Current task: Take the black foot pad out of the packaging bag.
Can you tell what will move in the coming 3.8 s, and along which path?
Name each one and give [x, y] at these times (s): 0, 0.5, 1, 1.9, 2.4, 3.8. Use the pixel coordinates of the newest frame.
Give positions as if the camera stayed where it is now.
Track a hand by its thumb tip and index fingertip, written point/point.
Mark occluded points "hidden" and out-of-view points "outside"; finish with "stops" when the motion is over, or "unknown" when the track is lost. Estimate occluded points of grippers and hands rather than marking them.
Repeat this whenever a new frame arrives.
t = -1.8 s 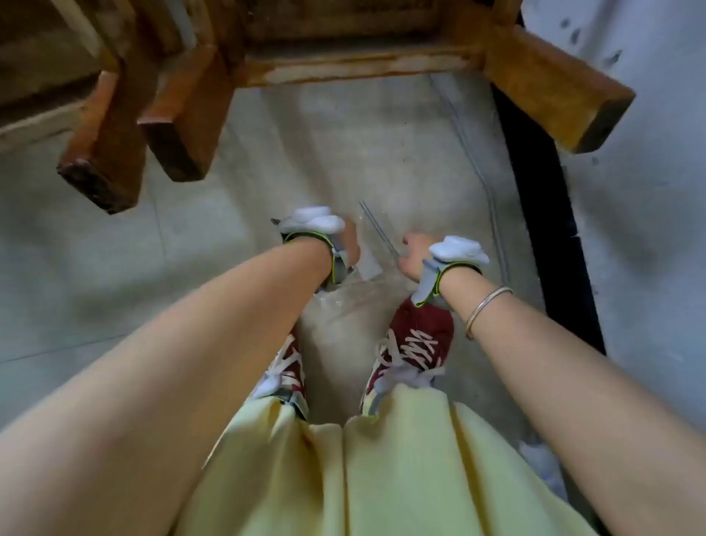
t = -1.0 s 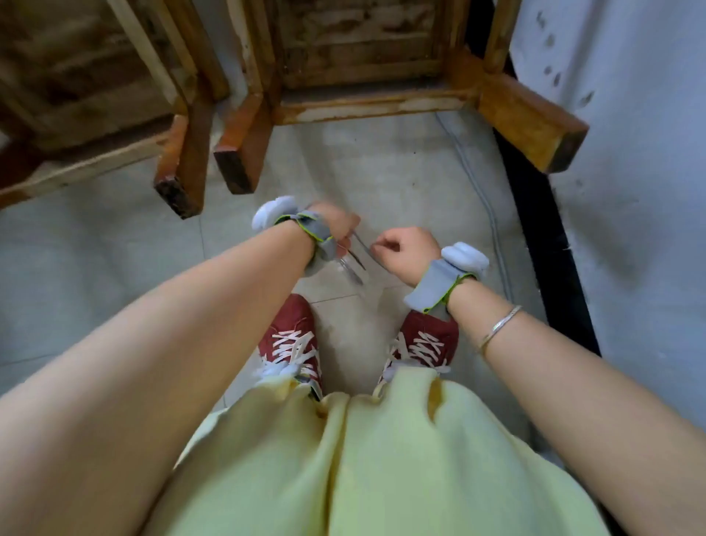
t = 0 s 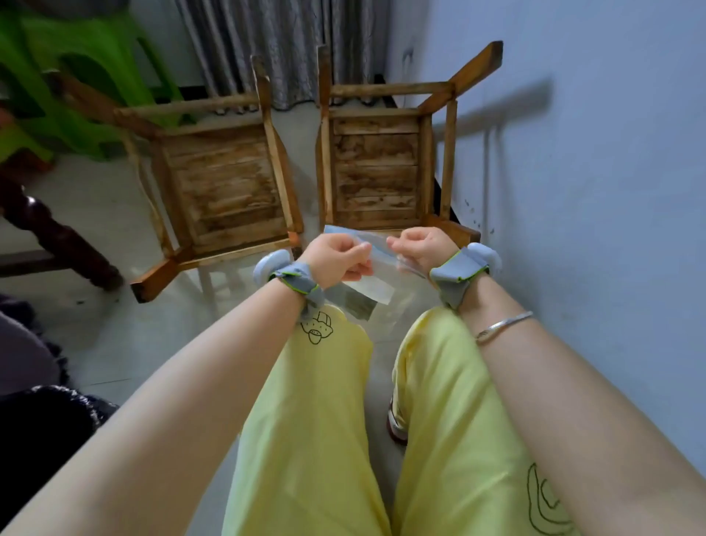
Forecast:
clear zip bag of pads: [373, 276] [362, 274] [367, 284] [360, 280] [361, 280] [384, 227]
left hand: [368, 241]/[368, 257] [357, 244]/[362, 257] [365, 255]/[366, 272] [363, 250]/[361, 265] [362, 260]/[359, 273] [324, 227]/[302, 247]
right hand: [383, 241]/[407, 257] [374, 254]/[368, 262] [379, 255]/[378, 267] [373, 255]/[373, 265] [372, 252]/[370, 263] [420, 237]/[406, 229]

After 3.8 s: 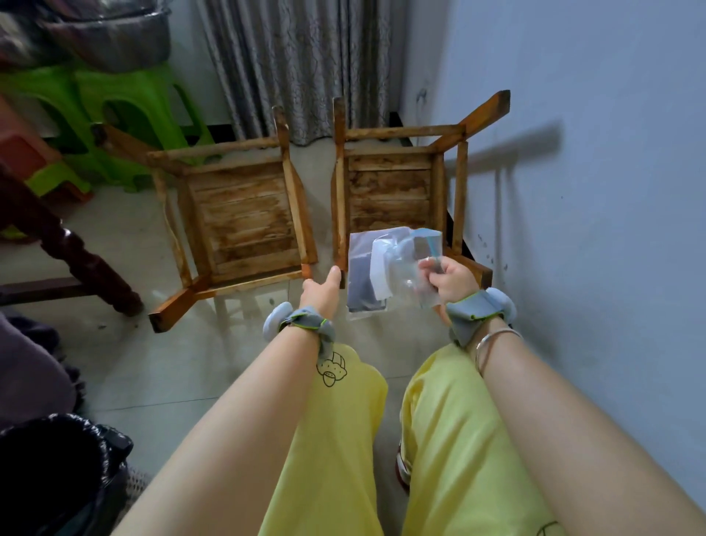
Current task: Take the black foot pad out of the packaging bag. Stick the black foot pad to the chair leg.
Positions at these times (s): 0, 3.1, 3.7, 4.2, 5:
clear zip bag of pads: [392, 269] [388, 278] [392, 297] [380, 344] [377, 356]
white pad backing sheet: hidden [370, 286] [445, 274] [411, 339] [376, 346]
black square foot pad: hidden hidden [461, 276] [421, 340] [396, 344]
black square foot pad: hidden hidden [447, 259] [414, 328] [377, 340]
black square foot pad: hidden hidden [442, 291] [407, 353] [380, 353]
black square foot pad: hidden hidden [427, 272] [399, 332] [366, 338]
left hand: [333, 268]/[312, 285] [335, 278]/[344, 290] [364, 297]/[357, 290] [368, 337]/[355, 331] [368, 345]/[369, 341]
right hand: [428, 279]/[413, 272] [415, 276]/[411, 282] [471, 278]/[473, 250] [427, 342]/[423, 333] [400, 350]/[399, 340]

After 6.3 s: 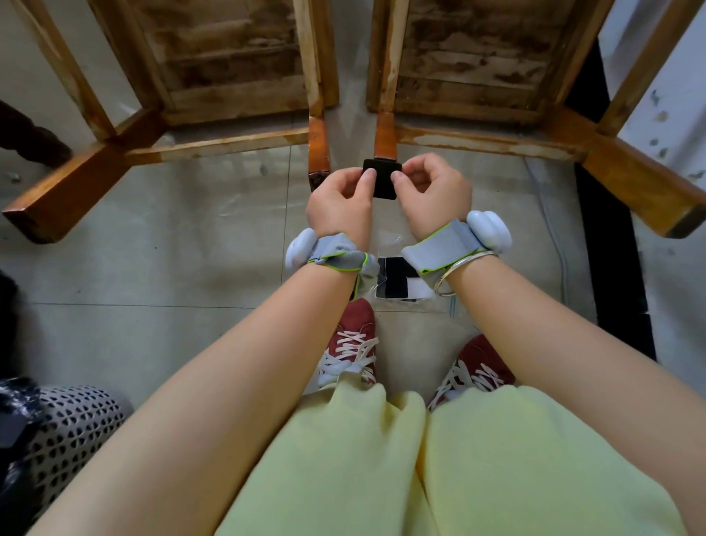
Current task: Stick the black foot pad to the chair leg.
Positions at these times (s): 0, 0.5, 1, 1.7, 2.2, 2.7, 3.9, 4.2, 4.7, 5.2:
white pad backing sheet: [406, 279] [406, 279] [406, 279] [406, 279] [406, 278] [404, 281] [468, 263] stops
black square foot pad: [411, 269] [411, 269] [411, 269] [411, 269] [413, 270] [414, 276] [682, 236] outside [703, 218] [699, 218]
black square foot pad: [395, 267] [395, 267] [395, 267] [395, 267] [395, 267] [394, 270] [488, 255] stops
left hand: [367, 168]/[366, 169] [365, 157]/[375, 170] [369, 180]/[368, 170] [385, 264]/[381, 257] [397, 287]/[397, 270] [390, 292]/[397, 276] [671, 226]/[691, 216] [697, 214]/outside [685, 201]/outside [688, 201]/[683, 193]
right hand: [396, 170]/[397, 170] [392, 161]/[390, 169] [391, 182]/[392, 168] [428, 270]/[424, 262] [413, 281]/[419, 261] [423, 280]/[421, 267] [687, 238]/outside outside outside outside/[692, 211]

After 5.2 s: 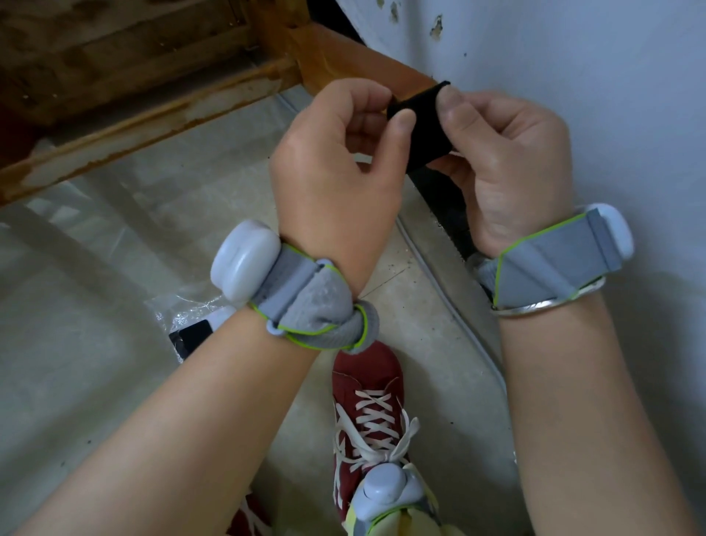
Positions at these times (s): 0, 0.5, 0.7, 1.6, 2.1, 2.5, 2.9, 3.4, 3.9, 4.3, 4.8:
white pad backing sheet: [203, 332] [203, 332] [203, 332] [203, 332] [194, 353] [209, 344] [225, 343] stops
black square foot pad: hidden hidden hidden hidden [215, 365] [231, 356] [240, 361] outside hidden hidden hidden
black square foot pad: [195, 335] [195, 335] [195, 335] [199, 338] [199, 339] [208, 348] [220, 350] [204, 363] stops
left hand: [396, 103]/[388, 90] [399, 146]/[378, 95] [398, 146]/[374, 104] [239, 306]/[247, 279] [197, 391]/[205, 368] [207, 371]/[215, 347] [211, 367]/[222, 353] outside unknown
right hand: [434, 93]/[416, 114] [426, 135]/[425, 93] [431, 131]/[416, 101] [290, 316]/[283, 308] [228, 351]/[232, 343] [235, 363]/[242, 339] [249, 356]/[240, 351] unknown

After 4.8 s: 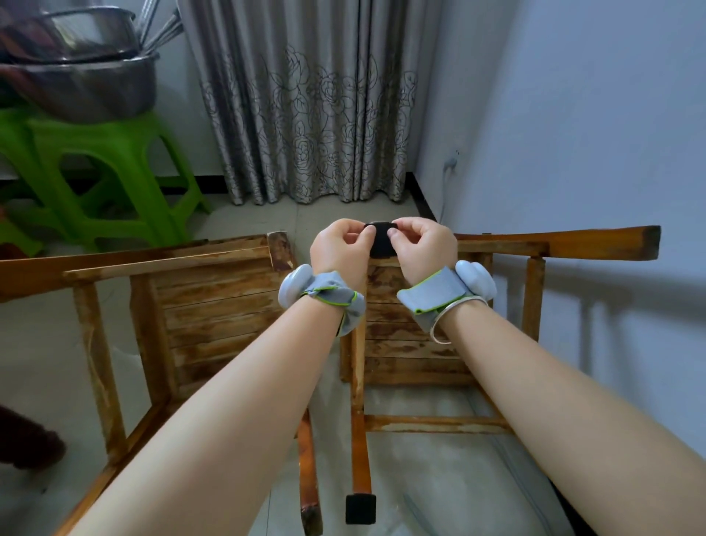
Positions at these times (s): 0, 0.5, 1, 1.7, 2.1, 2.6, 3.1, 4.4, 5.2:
black square foot pad: outside outside outside outside outside outside outside [519, 375] [650, 244]
left hand: [368, 224]/[370, 228] [371, 223]/[373, 232] [369, 227]/[368, 228] [370, 266]/[363, 248] [425, 458]/[428, 447] outside outside [510, 361]/[503, 354] [634, 230]/[633, 230]
right hand: [393, 224]/[393, 218] [387, 228]/[385, 229] [388, 229]/[389, 229] [398, 277]/[391, 257] [454, 481]/[442, 465] outside outside [527, 373]/[527, 354] [666, 229]/[654, 236]

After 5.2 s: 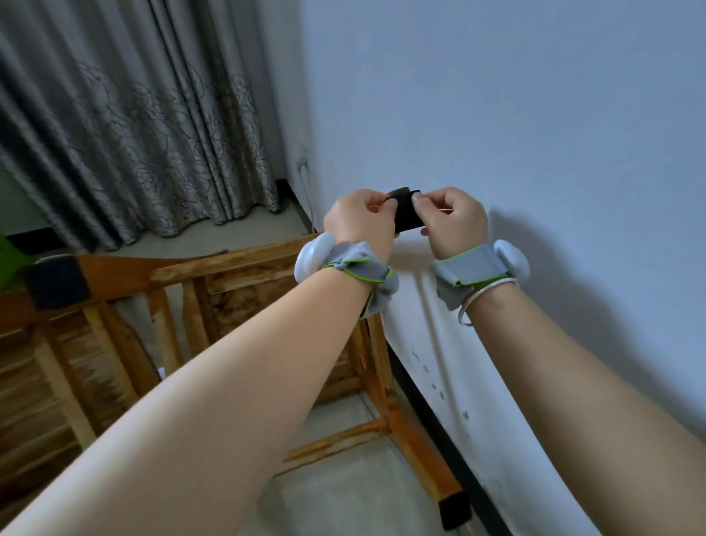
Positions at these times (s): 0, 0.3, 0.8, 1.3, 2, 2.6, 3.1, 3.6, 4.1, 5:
left hand: [387, 199]/[391, 199] [387, 192]/[390, 193] [387, 197]/[398, 204] [393, 190]/[392, 202] [392, 228]/[375, 192] outside outside outside outside outside
right hand: [415, 190]/[413, 200] [415, 187]/[413, 195] [409, 188]/[406, 200] [406, 191]/[413, 199] [422, 232]/[426, 200] outside outside outside outside outside

